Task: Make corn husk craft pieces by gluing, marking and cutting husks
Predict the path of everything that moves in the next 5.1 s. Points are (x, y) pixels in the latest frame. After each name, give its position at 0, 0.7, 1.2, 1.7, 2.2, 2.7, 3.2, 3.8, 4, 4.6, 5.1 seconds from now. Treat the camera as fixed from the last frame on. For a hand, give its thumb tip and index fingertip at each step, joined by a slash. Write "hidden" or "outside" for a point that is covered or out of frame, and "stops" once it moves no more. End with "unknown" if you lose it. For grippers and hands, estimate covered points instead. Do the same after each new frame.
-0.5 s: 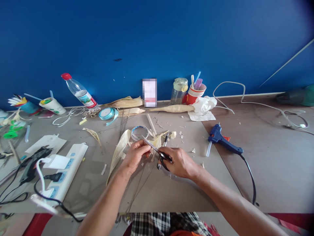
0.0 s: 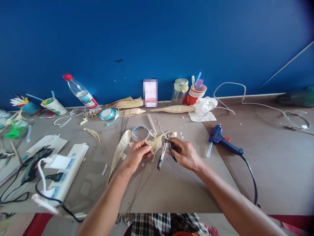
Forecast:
black-handled scissors: (169, 144) (163, 152) (161, 153) (162, 153) (162, 155) (170, 145) (161, 153) (160, 153) (161, 153) (161, 153) (170, 143)
right hand: (168, 149)/(167, 146) (166, 159)/(160, 155) (166, 161)/(160, 156) (167, 160)/(159, 157) (167, 160)/(160, 158) (169, 150)/(168, 145) (164, 161)/(159, 155) (165, 161)/(159, 155) (165, 160)/(159, 156) (165, 159)/(159, 156) (169, 148)/(168, 144)

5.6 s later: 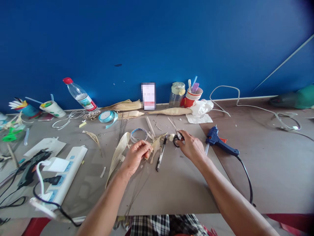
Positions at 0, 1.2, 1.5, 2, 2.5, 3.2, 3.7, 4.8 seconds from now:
black-handled scissors: (176, 133) (167, 142) (164, 153) (158, 152) (158, 154) stops
right hand: (179, 140)/(179, 132) (165, 147)/(162, 141) (161, 155)/(159, 148) (160, 161)/(156, 153) stops

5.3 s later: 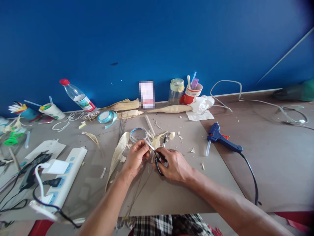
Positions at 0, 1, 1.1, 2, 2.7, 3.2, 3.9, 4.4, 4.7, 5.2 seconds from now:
black-handled scissors: (156, 154) (158, 152) (158, 152) (157, 154) (156, 154) (157, 154) (157, 154) (157, 153) (169, 138) (179, 130)
right hand: (158, 163)/(156, 155) (159, 159)/(157, 153) (159, 160)/(157, 153) (158, 162)/(156, 154) (159, 162)/(156, 155) (159, 162)/(156, 155) (160, 161)/(155, 155) (160, 160)/(156, 154) (169, 145)/(169, 140) (181, 137)/(181, 129)

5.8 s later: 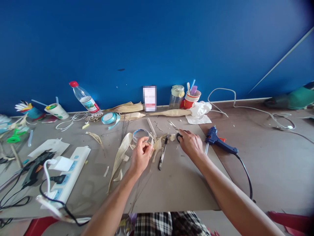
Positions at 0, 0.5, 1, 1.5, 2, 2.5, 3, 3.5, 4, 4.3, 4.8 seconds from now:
black-handled scissors: (179, 132) (179, 132) (181, 129) (180, 131) (180, 132) (180, 131) (180, 130) (180, 129) (180, 128) (181, 128) (183, 125)
small corn husk cutout: (150, 141) (154, 144) (146, 140) (144, 136) (143, 139) (145, 138) (139, 133) (139, 139) (141, 139) hidden hidden
left hand: (152, 145)/(149, 141) (155, 146)/(154, 146) (147, 142)/(146, 142) (146, 139)/(145, 139) (148, 142)/(147, 137) (150, 142)/(148, 138) (142, 138)/(138, 135) (141, 140)/(140, 135) (138, 140)/(143, 137) (139, 147)/(148, 142) (147, 147)/(145, 145)
right hand: (182, 137)/(179, 132) (182, 137)/(183, 130) (182, 136)/(184, 131) (182, 135)/(182, 132) (184, 137)/(183, 131) (184, 136)/(183, 130) (185, 135)/(184, 128) (184, 134)/(183, 127) (185, 133)/(185, 126) (186, 133)/(185, 126) (186, 131)/(187, 124)

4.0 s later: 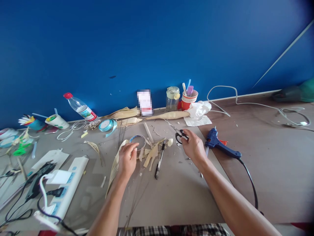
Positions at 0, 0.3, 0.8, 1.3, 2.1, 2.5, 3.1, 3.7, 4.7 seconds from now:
black-handled scissors: (178, 132) (179, 132) (180, 129) (180, 130) (170, 152) (165, 159) (178, 136) (181, 134) (178, 140)
folded tapered corn husk: hidden hidden hidden hidden (140, 155) (140, 155) (140, 155) (141, 153) (134, 138)
left hand: (134, 149)/(138, 144) (136, 155)/(145, 149) (143, 154)/(142, 152) (135, 148)/(136, 149) (153, 161)/(154, 165) (158, 167)/(159, 173) (132, 149)/(133, 145) (135, 155)/(136, 156) (131, 148)/(132, 141)
right hand: (183, 138)/(182, 130) (184, 138)/(183, 130) (183, 136)/(184, 128) (183, 136)/(185, 128) (163, 162)/(162, 149) (164, 164)/(159, 156) (178, 141)/(177, 136) (180, 139)/(181, 134) (181, 146)/(181, 136)

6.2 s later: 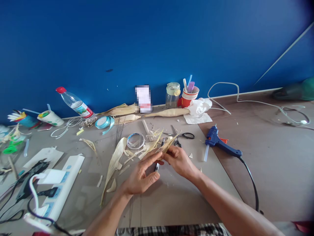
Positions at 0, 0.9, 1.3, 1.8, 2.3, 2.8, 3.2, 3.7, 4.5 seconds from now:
folded tapered corn husk: (165, 147) (154, 155) (156, 156) (156, 156) (155, 157) (151, 154) (148, 151) stops
left hand: (158, 173)/(162, 155) (153, 159)/(152, 162) (152, 158)/(152, 163) (155, 161)/(156, 163) (155, 162)/(156, 163) (153, 160)/(153, 162) (149, 157)/(149, 158) stops
right hand: (161, 154)/(162, 158) (158, 158)/(162, 163) (159, 155)/(162, 160) (158, 154)/(160, 159) (159, 155)/(159, 155) (172, 142)/(170, 141) (188, 140)/(183, 133) (188, 141)/(182, 136) (183, 143)/(181, 139)

